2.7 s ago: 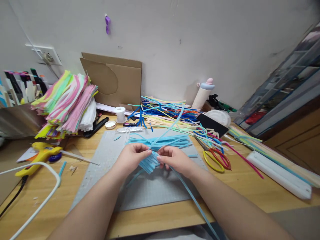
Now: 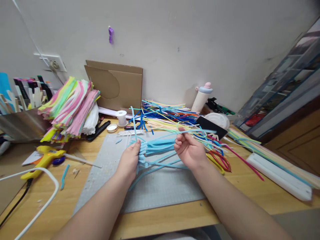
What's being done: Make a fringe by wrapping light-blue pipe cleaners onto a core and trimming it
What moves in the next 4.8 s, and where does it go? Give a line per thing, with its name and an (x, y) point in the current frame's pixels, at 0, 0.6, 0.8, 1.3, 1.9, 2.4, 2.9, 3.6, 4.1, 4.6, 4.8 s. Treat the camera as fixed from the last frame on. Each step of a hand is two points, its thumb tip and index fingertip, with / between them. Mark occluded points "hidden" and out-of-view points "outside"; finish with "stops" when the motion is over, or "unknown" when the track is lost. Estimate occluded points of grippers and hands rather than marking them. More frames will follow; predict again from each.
light-blue pipe cleaner fringe piece: (142, 155) (154, 163) (155, 163) (155, 162) (168, 154) (164, 158) (165, 158) (163, 159) (162, 160) stops
left hand: (143, 139)/(143, 149) (153, 148)/(152, 157) (154, 150)/(153, 157) (154, 151)/(154, 158) (134, 140)/(144, 140) (140, 144)/(143, 137) (150, 152)/(149, 138) (143, 161)/(142, 148) (142, 162)/(140, 149) (144, 150)/(138, 140) (156, 152)/(150, 144)
right hand: (183, 133)/(179, 131) (160, 152)/(159, 151) (162, 151)/(161, 153) (161, 154)/(160, 156) (176, 142)/(178, 145) (171, 145)/(172, 148) (169, 146)/(172, 149) (168, 146)/(170, 150) (167, 147)/(170, 150) (167, 147)/(170, 149) (166, 148)/(168, 152)

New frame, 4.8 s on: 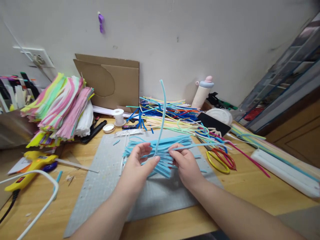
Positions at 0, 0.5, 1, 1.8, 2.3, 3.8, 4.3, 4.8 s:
light-blue pipe cleaner fringe piece: (163, 164) (156, 164) (158, 166) (155, 168) (156, 173) (151, 179) (151, 173) (161, 162)
left hand: (158, 155)/(151, 145) (158, 152)/(153, 150) (161, 155)/(158, 152) (160, 155)/(157, 154) (164, 158)/(161, 158) (163, 163)/(161, 161) (161, 156)/(158, 157) (157, 150)/(154, 150)
right hand: (168, 150)/(171, 153) (163, 154)/(162, 153) (162, 154)/(162, 156) (170, 155)/(166, 150) (166, 160)/(162, 161) (154, 162)/(154, 163) (164, 159)/(163, 153) (158, 162)/(154, 156)

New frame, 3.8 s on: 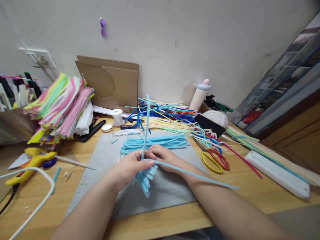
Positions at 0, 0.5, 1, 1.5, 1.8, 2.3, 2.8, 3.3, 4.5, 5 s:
light-blue pipe cleaner fringe piece: (145, 176) (145, 170) (155, 160) (160, 155) (162, 160) (167, 156) (161, 173) (161, 172) (161, 177) (162, 174)
left hand: (157, 161)/(155, 159) (155, 154)/(153, 156) (151, 149)/(150, 149) (152, 152)/(148, 151) (156, 156)/(151, 156) (104, 142)/(90, 138) (157, 161)/(153, 159) (154, 156)/(152, 154) (158, 160)/(152, 157) (158, 161)/(161, 158)
right hand: (149, 160)/(150, 161) (157, 157)/(157, 152) (152, 160)/(149, 155) (161, 150)/(157, 145) (156, 154)/(151, 149) (161, 149)/(156, 147) (152, 172)/(145, 172) (152, 165)/(146, 169) (152, 167)/(150, 170) (153, 161)/(151, 167)

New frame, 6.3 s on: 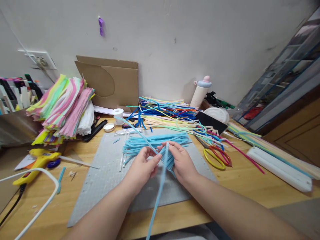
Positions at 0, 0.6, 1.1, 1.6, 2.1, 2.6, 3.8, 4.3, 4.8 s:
light-blue pipe cleaner fringe piece: (167, 159) (167, 158) (166, 160) (165, 159) (165, 160) (166, 157) (164, 162) (170, 153) (166, 156)
left hand: (163, 152)/(157, 154) (164, 156)/(159, 156) (162, 154)/(155, 162) (162, 153)/(154, 161) (160, 155)/(154, 162) (162, 156)/(157, 154) (155, 154)/(155, 155) (151, 147)/(152, 147) (156, 154)/(157, 157)
right hand: (167, 144)/(164, 144) (167, 144)/(164, 144) (167, 146)/(163, 145) (166, 146)/(163, 144) (166, 146)/(164, 145) (168, 143)/(167, 144) (165, 155)/(150, 149) (161, 153)/(158, 150) (158, 159)/(159, 156)

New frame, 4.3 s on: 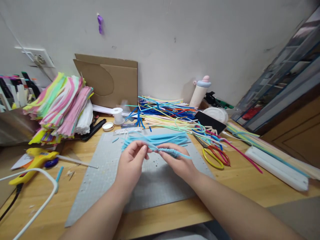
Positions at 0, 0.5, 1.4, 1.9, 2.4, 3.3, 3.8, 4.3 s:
light-blue pipe cleaner fringe piece: (169, 153) (164, 155) (164, 158) (165, 153) (166, 152) (168, 150) (167, 150) (166, 163)
left hand: (149, 147)/(151, 147) (155, 153)/(156, 156) (154, 154)/(152, 147) (159, 155)/(158, 156) (160, 152)/(155, 157) (161, 156)/(159, 157) (159, 155)/(158, 159) (160, 154)/(158, 139)
right hand: (160, 152)/(157, 149) (157, 159)/(157, 155) (160, 151)/(155, 150) (163, 146)/(157, 146) (163, 146)/(158, 145) (162, 148)/(162, 147) (160, 149)/(160, 148) (166, 157)/(161, 166)

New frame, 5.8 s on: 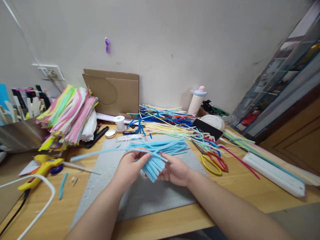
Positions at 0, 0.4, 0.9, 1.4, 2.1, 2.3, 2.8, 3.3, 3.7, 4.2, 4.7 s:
light-blue pipe cleaner fringe piece: (154, 166) (152, 166) (150, 167) (151, 165) (152, 166) (153, 167) (152, 171) (158, 192) (159, 183) (156, 170) (154, 170)
left hand: (152, 154)/(152, 156) (151, 158)/(151, 157) (151, 154)/(150, 159) (151, 154)/(150, 157) (154, 157)/(153, 157) (155, 157)/(153, 158) (156, 159)/(154, 161) (163, 180)/(161, 181) (162, 173)/(159, 174) (158, 163)/(157, 165) (156, 159)/(154, 162)
right hand: (159, 155)/(151, 163) (157, 157)/(152, 162) (158, 156)/(154, 162) (157, 156)/(156, 164) (157, 156)/(155, 162) (156, 157)/(155, 165) (164, 153)/(157, 153) (163, 175)/(155, 170) (164, 171)/(159, 169) (161, 162)/(159, 164) (158, 163)/(157, 161)

